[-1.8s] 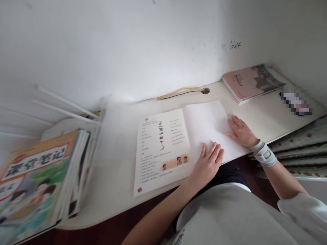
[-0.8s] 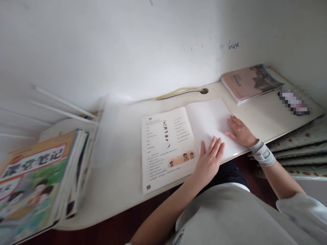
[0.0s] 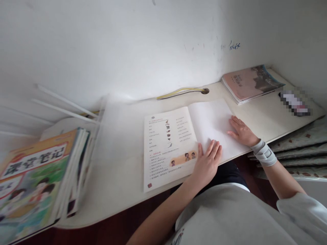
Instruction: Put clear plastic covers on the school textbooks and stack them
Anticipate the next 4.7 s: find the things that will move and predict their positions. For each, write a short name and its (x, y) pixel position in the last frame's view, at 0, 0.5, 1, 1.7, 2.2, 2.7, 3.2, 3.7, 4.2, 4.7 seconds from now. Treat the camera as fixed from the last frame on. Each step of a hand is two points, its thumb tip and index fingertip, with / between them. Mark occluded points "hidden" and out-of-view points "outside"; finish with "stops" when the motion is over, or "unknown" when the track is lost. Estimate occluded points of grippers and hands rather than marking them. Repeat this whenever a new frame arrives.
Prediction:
encyclopedia book with pumpkin house picture: (194, 140) (195, 139) (196, 139) (196, 140) (208, 132) (215, 133) (216, 132) (217, 131) (213, 127) (213, 128)
clear plastic book cover: (217, 125) (225, 126) (225, 127) (216, 134) (178, 155) (178, 155) (167, 149) (166, 146) (169, 140) hidden
left hand: (215, 158)/(222, 147) (214, 159)/(221, 146) (164, 148)/(157, 135) (142, 152)/(141, 157) (150, 110)/(159, 117) (107, 163)/(102, 154) (200, 148)/(189, 134) (199, 146)/(189, 134) (198, 141)/(188, 130) unknown
right hand: (227, 132)/(228, 120) (236, 111)/(231, 105) (231, 110)/(230, 109) (203, 160)/(199, 145) (241, 107)/(212, 109) (231, 128)/(233, 125) (231, 126)/(232, 122) (235, 123)/(236, 115) (235, 126)/(233, 120) (235, 126)/(233, 120)

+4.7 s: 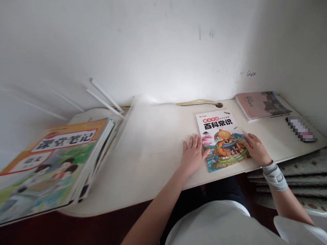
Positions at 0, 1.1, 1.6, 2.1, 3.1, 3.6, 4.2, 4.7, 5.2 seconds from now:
encyclopedia book with pumpkin house picture: (222, 140) (224, 137) (221, 138) (216, 140) (216, 140) (213, 141) (213, 143) stops
clear plastic book cover: hidden (185, 146) (171, 146) (163, 152) (164, 150) (162, 153) (172, 148) (179, 147) (181, 148)
right hand: (244, 141)/(242, 135) (238, 154)/(236, 138) (205, 172)/(199, 154) (195, 174)/(192, 160) (191, 179)/(190, 161) (182, 191)/(185, 166) (189, 123)/(189, 109) (191, 122)/(191, 114) (191, 120)/(191, 113)

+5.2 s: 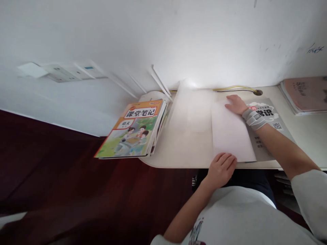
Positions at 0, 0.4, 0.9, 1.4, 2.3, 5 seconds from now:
encyclopedia book with pumpkin house picture: (246, 131) (245, 133) (244, 132) (244, 133) (242, 132) (262, 131)
clear plastic book cover: (217, 129) (217, 132) (218, 132) (218, 132) (217, 134) (233, 121)
left hand: (234, 164)/(238, 162) (232, 166)/(236, 162) (230, 165)/(236, 157) (228, 166)/(235, 158) (227, 163)/(234, 153) unknown
right hand: (226, 105)/(226, 98) (227, 109)/(227, 101) (226, 111)/(225, 100) (224, 114)/(224, 103) (227, 131)/(226, 114) (252, 141)/(247, 127)

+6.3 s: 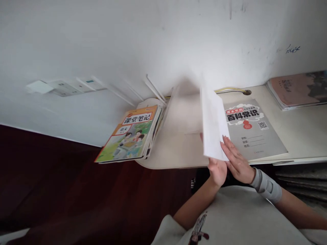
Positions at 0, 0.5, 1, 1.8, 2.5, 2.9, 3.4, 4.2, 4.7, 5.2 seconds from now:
encyclopedia book with pumpkin house picture: (240, 129) (250, 129) (250, 131) (250, 129) (248, 126) (248, 124) (250, 127) (243, 144) stops
clear plastic book cover: (213, 122) (234, 115) (250, 130) (251, 130) (249, 126) (250, 123) (250, 127) (243, 142) stops
right hand: (227, 164)/(223, 145) (244, 123)/(230, 117) (291, 123)/(286, 103) (284, 129)/(279, 130) (272, 121)/(271, 122) (275, 127)/(277, 133) (302, 121)/(294, 122) (268, 124)/(272, 119) (265, 118)/(267, 117) (264, 117)/(265, 117)

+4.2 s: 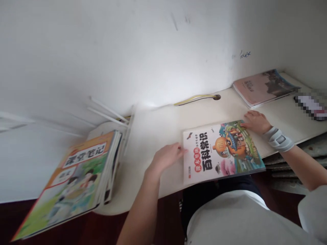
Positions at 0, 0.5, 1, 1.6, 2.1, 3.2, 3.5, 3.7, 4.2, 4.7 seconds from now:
encyclopedia book with pumpkin house picture: (222, 151) (222, 152) (223, 153) (222, 153) (221, 146) (222, 129) (221, 130) (222, 135) (219, 130) (220, 143)
clear plastic book cover: (222, 150) (222, 150) (223, 151) (222, 151) (221, 145) (222, 129) (221, 130) (222, 134) (219, 130) (220, 141)
left hand: (187, 149)/(181, 152) (186, 133)/(185, 135) (183, 130)/(184, 134) (185, 135)/(184, 138) (183, 130)/(184, 133) (184, 121)/(186, 119) (220, 151)/(217, 132) (224, 158)/(222, 143) (216, 148)/(220, 144) (216, 159)/(222, 154)
right hand: (241, 125)/(245, 119) (238, 120)/(240, 118) (237, 119)/(238, 119) (238, 120)/(239, 122) (237, 115)/(237, 118) (235, 104)/(234, 103) (235, 104)/(233, 103) (235, 105)/(234, 106) (237, 104)/(236, 105) (235, 109)/(234, 110)

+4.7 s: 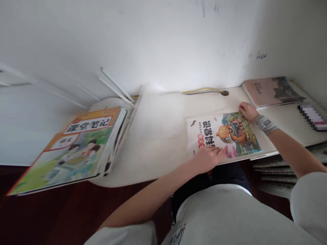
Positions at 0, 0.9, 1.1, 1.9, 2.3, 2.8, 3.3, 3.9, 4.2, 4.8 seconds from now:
left hand: (218, 150)/(224, 146) (190, 116)/(192, 117) (192, 117)/(192, 114) (209, 125)/(201, 117) (213, 137)/(209, 127) (218, 121)/(214, 113) (192, 115)/(186, 114) (200, 115)/(198, 113) (200, 115)/(199, 114) (193, 115)/(191, 116)
right hand: (241, 107)/(239, 108) (243, 106)/(241, 105) (236, 113)/(234, 105) (240, 119)/(242, 111) (227, 139)/(226, 128) (220, 120)/(218, 113) (241, 109)/(243, 109) (240, 109)/(238, 109) (238, 107)/(237, 107) (239, 106)/(237, 106)

